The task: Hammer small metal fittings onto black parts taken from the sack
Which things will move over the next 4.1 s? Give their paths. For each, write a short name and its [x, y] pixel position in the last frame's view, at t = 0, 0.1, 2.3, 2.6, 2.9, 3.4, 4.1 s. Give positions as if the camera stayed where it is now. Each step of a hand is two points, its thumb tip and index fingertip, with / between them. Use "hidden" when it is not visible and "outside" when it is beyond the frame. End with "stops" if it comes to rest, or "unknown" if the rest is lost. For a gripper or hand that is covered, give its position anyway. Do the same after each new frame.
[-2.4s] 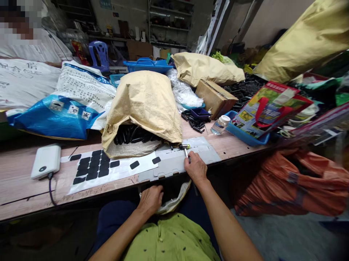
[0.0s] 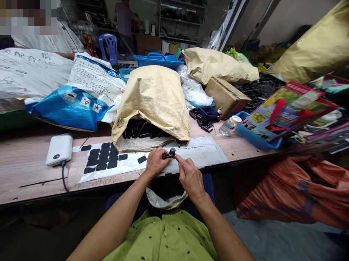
small metal hammer: [175, 155] [179, 152] [190, 147] [190, 148] [190, 147] [191, 147] [180, 155]
right hand: [182, 163]/[177, 154] [185, 162]/[181, 152] [193, 156]/[192, 150] [193, 156]/[192, 150] [192, 156]/[192, 150] [193, 155]/[192, 150] [186, 161]/[182, 152]

